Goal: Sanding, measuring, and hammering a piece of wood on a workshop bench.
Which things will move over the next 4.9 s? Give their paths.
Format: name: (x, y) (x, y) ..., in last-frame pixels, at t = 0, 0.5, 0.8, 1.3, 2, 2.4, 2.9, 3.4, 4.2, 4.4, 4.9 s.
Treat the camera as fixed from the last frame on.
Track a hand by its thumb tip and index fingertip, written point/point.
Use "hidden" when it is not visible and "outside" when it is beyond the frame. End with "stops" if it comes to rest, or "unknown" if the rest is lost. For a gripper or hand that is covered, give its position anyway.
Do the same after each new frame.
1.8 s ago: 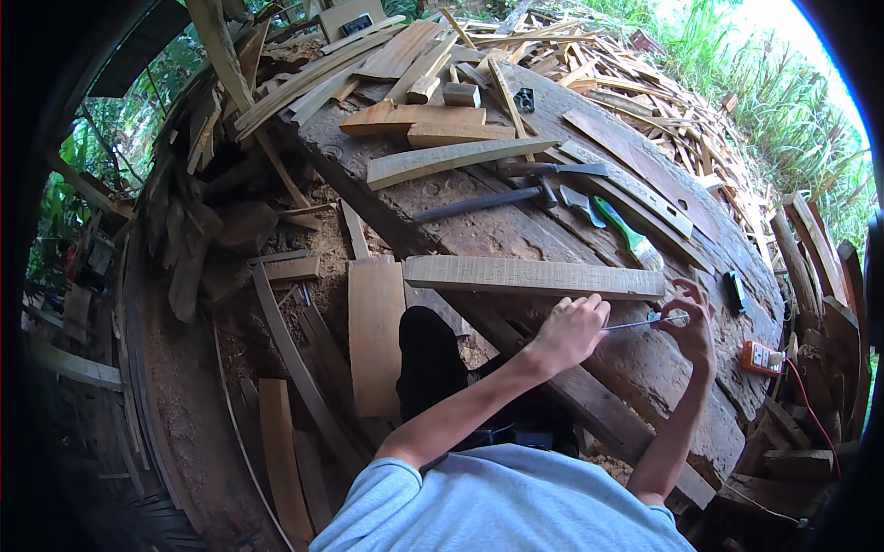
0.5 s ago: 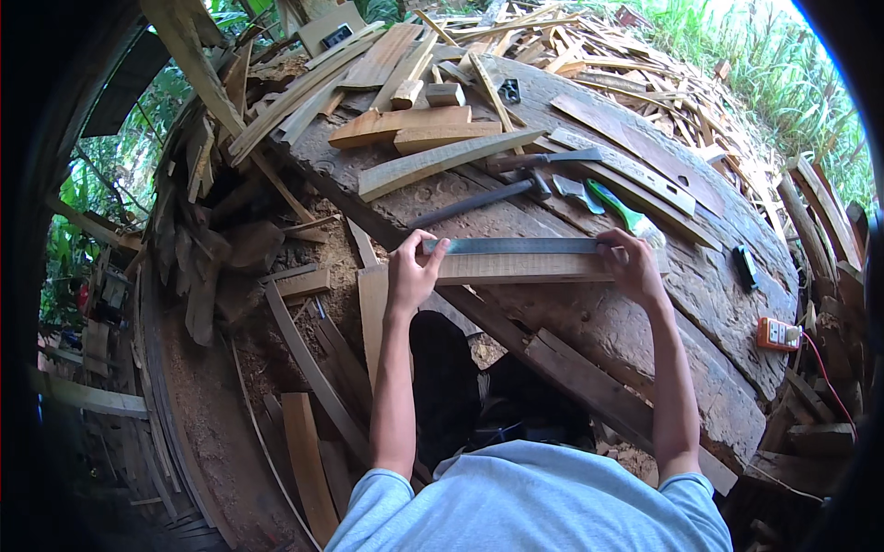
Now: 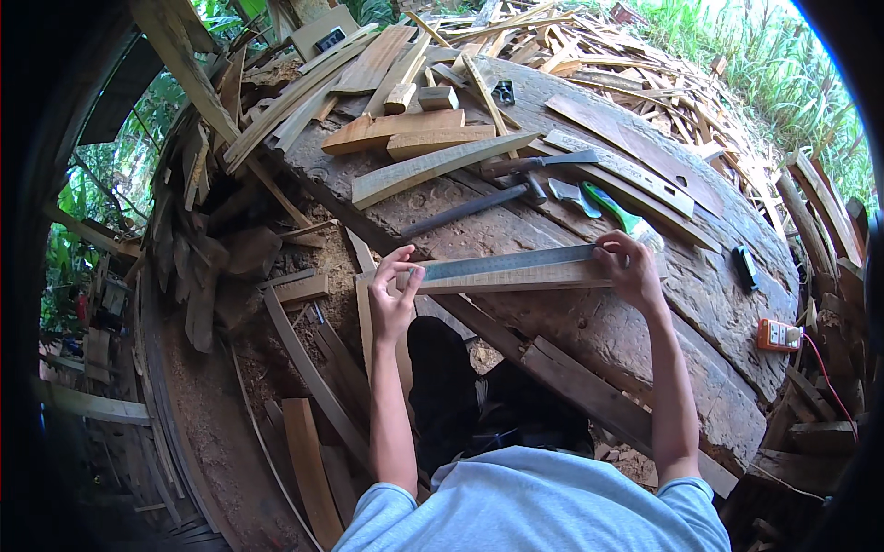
steel ruler: (503, 262) (500, 266) (497, 268) (498, 270) (499, 267) (496, 280) (493, 263) (538, 266) (538, 265) (533, 268) (577, 273)
long pale wooden bar with tapered end: (525, 276) (525, 276) (525, 276) (525, 276) (525, 276) (525, 276) (521, 261) (525, 258) (520, 264) stops
left hand: (423, 269)/(418, 269) (415, 284)/(414, 279) (412, 283)/(413, 279) (405, 272)/(407, 272) (408, 265)/(409, 266) (405, 288)/(402, 281) (400, 264)/(397, 260) (449, 272)/(438, 267) (467, 274)/(448, 261) (459, 276)/(443, 264) (502, 277)/(494, 267)
right hand: (598, 251)/(600, 244) (593, 255)/(600, 252) (591, 262)/(597, 253) (590, 276)/(599, 267) (592, 284)/(602, 272) (590, 283)/(597, 272) (585, 276)/(592, 263) (626, 276)/(630, 264) (621, 279)/(627, 265) (619, 282)/(625, 268) (654, 282)/(660, 274)

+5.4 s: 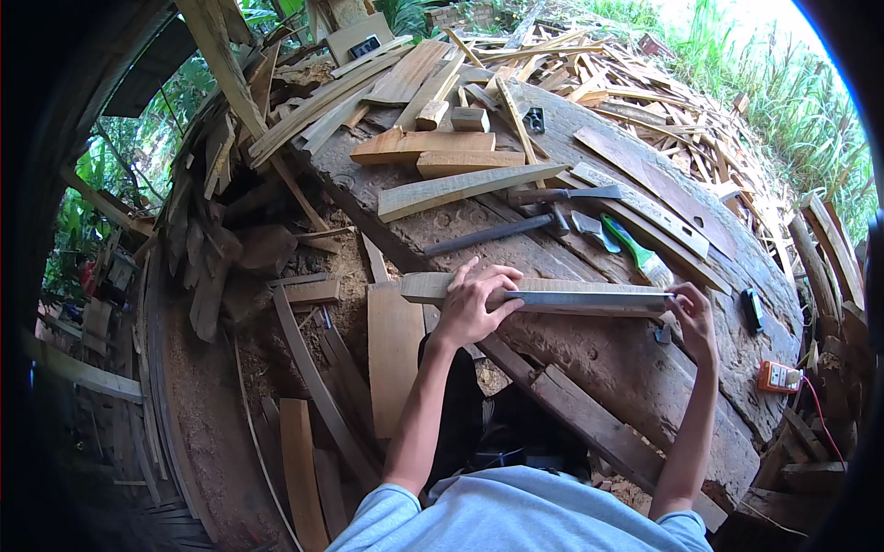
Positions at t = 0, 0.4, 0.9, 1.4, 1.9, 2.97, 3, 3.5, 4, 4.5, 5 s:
steel ruler: (587, 299) (586, 288) (585, 272) (563, 273) (541, 277) (584, 289) (585, 290) (590, 285) (592, 287) (592, 289) (586, 293)
left hand: (520, 304)/(511, 295) (520, 301)/(509, 292) (514, 271)/(507, 265) (483, 270)/(478, 263) (460, 271)/(454, 266) (515, 298)/(507, 289) (515, 298)/(507, 289) (519, 272)/(514, 265) (520, 275)/(515, 265) (521, 275)/(513, 266) (515, 287)/(505, 279)
right hand: (667, 300)/(667, 296) (661, 284)/(663, 279) (657, 280)/(659, 280) (640, 284)/(645, 278) (626, 290)/(629, 283) (666, 289)/(665, 282) (665, 289)/(665, 283) (661, 312)/(667, 308) (659, 313)/(667, 312) stops

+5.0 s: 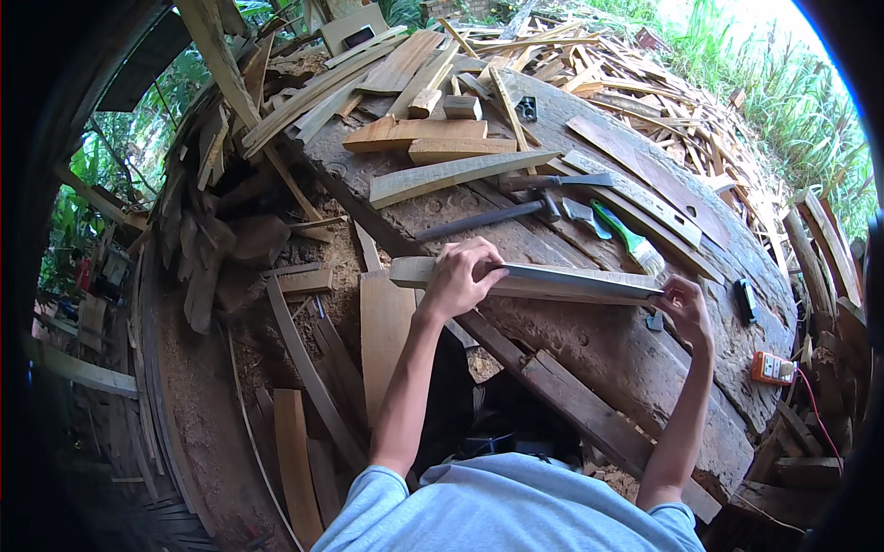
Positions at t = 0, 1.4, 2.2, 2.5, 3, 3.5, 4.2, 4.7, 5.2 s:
steel ruler: (577, 279) (513, 280) (501, 278) (493, 279) (511, 259) (561, 259) (564, 264) (560, 260) (488, 258)
left hand: (506, 273)/(495, 265) (431, 283)/(423, 273) (412, 280)/(405, 274) (404, 280)/(398, 275) (425, 264)/(416, 260) (482, 258)/(469, 253) (486, 261)/(474, 255) (481, 260)/(470, 255) (402, 264)/(394, 264)
right hand: (653, 302)/(663, 302) (600, 298)/(609, 289) (585, 295)/(597, 285) (577, 295)/(589, 286) (597, 263)/(607, 262) (640, 268)/(646, 270) (644, 280)/(651, 280) (639, 272)/(648, 271) (576, 261)/(587, 257)

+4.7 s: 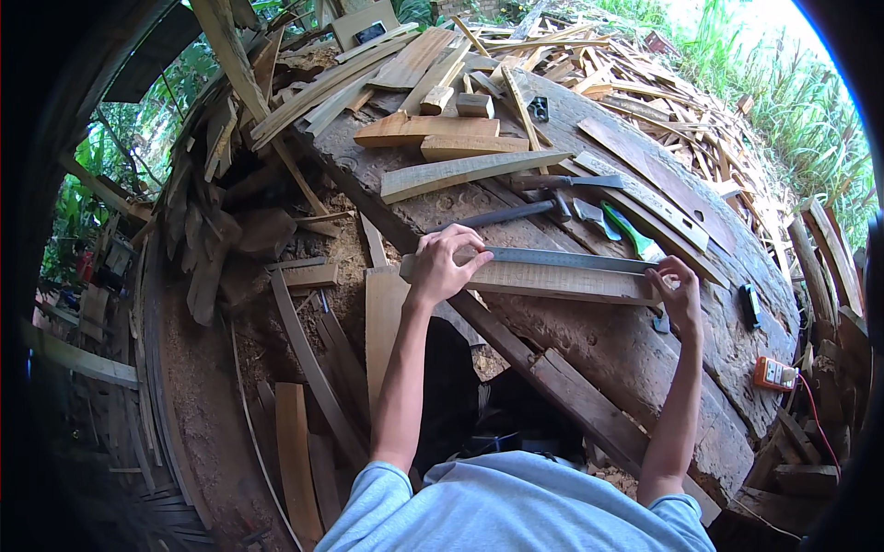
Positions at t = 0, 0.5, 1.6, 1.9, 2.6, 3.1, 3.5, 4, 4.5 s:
steel ruler: (569, 259) (500, 257) (701, 240) (713, 239) stops
wooden-handled chisel: (568, 181) (568, 181) (568, 181) (568, 181) (568, 181) (550, 179) (551, 179) (579, 164) (591, 185)
dark-handled hammer: (506, 215) (506, 215) (506, 215) (506, 215) (506, 215) (506, 215) (506, 215) (541, 222) (604, 278)
left hand: (492, 258)/(481, 252) (413, 259)/(404, 259) (538, 288)/(525, 257) (538, 288)/(525, 258) (510, 207)/(499, 190) (535, 195)/(519, 183) (541, 198)/(523, 183) (582, 173)/(563, 185) (569, 200)/(548, 202)
right hand: (647, 274)/(656, 273) (585, 261)/(597, 258) (743, 277)/(736, 276) (701, 246)/(702, 239) (621, 244)/(624, 245) (620, 244)/(621, 245) (617, 245)/(619, 245) (597, 249)/(597, 241) (643, 233)/(615, 237)

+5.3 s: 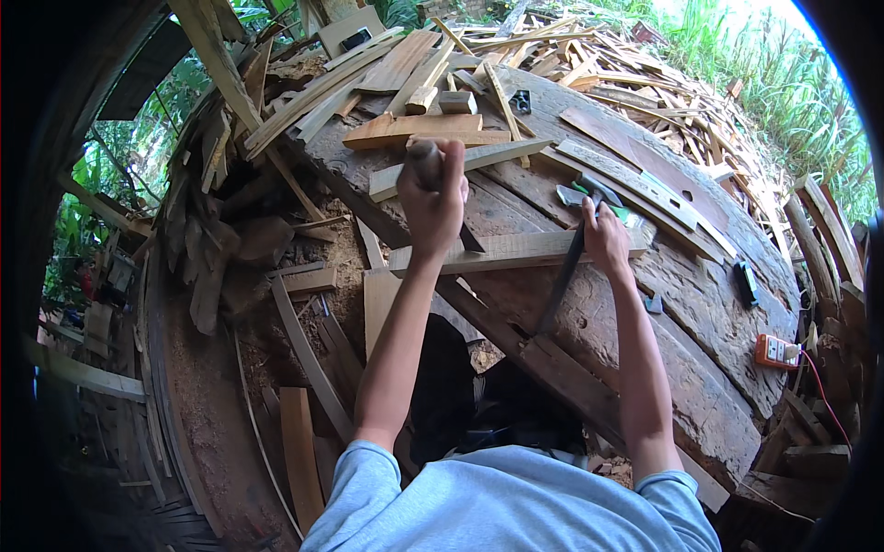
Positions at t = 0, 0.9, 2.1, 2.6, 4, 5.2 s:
wooden-handled chisel: (445, 196) (528, 169) (516, 176) (503, 171) (528, 169) (533, 173)
dark-handled hammer: (570, 259) (586, 181) (591, 182) (634, 164) (629, 139) (662, 140)
left hand: (458, 142)/(457, 160) (564, 148)/(550, 154) (552, 176)/(532, 187) (543, 155)/(525, 193) (559, 157)/(550, 183) (565, 158)/(545, 191)
right hand: (585, 201)/(593, 220) (586, 193)/(574, 140) (585, 199)/(569, 134) (619, 178)/(627, 113) (628, 165)/(635, 101) (662, 161)/(668, 90)

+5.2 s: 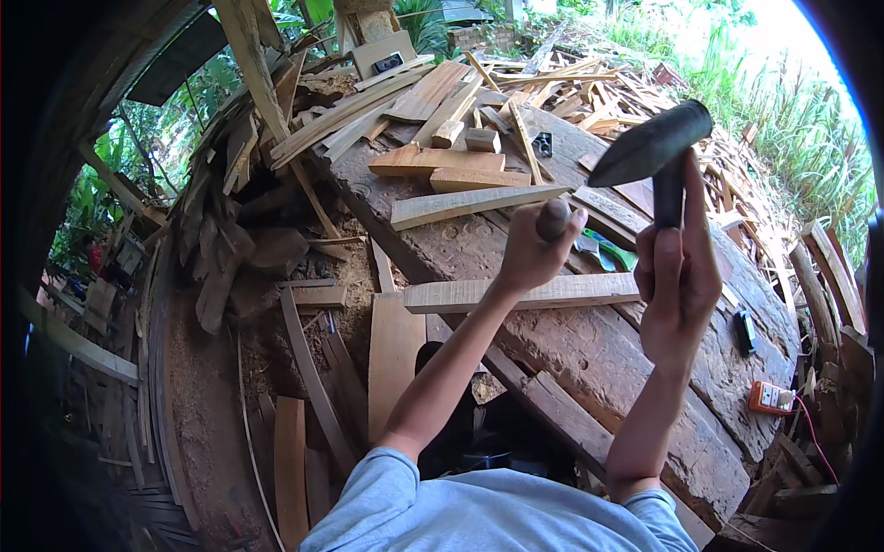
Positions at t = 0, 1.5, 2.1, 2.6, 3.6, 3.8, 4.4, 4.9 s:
wooden-handled chisel: (551, 222) (526, 234) (554, 231) (550, 223) (567, 257) (543, 241) (527, 221) (559, 224)
dark-handled hammer: (668, 214) (588, 242) (655, 227) (656, 209) (672, 219) (648, 226) (647, 217) (698, 227)
left hand: (582, 210)/(561, 240) (572, 223)/(561, 234) (591, 227)/(573, 252) (581, 220)/(567, 243) (594, 262)/(569, 273) (577, 223)/(552, 257) (556, 215)/(542, 240) (592, 210)/(571, 246)
right hand: (669, 226)/(682, 158) (593, 254)/(572, 201) (655, 238)/(654, 183) (637, 224)/(643, 162) (673, 226)/(681, 172) (636, 248)/(630, 191) (645, 229)/(638, 179) (710, 228)/(718, 170)

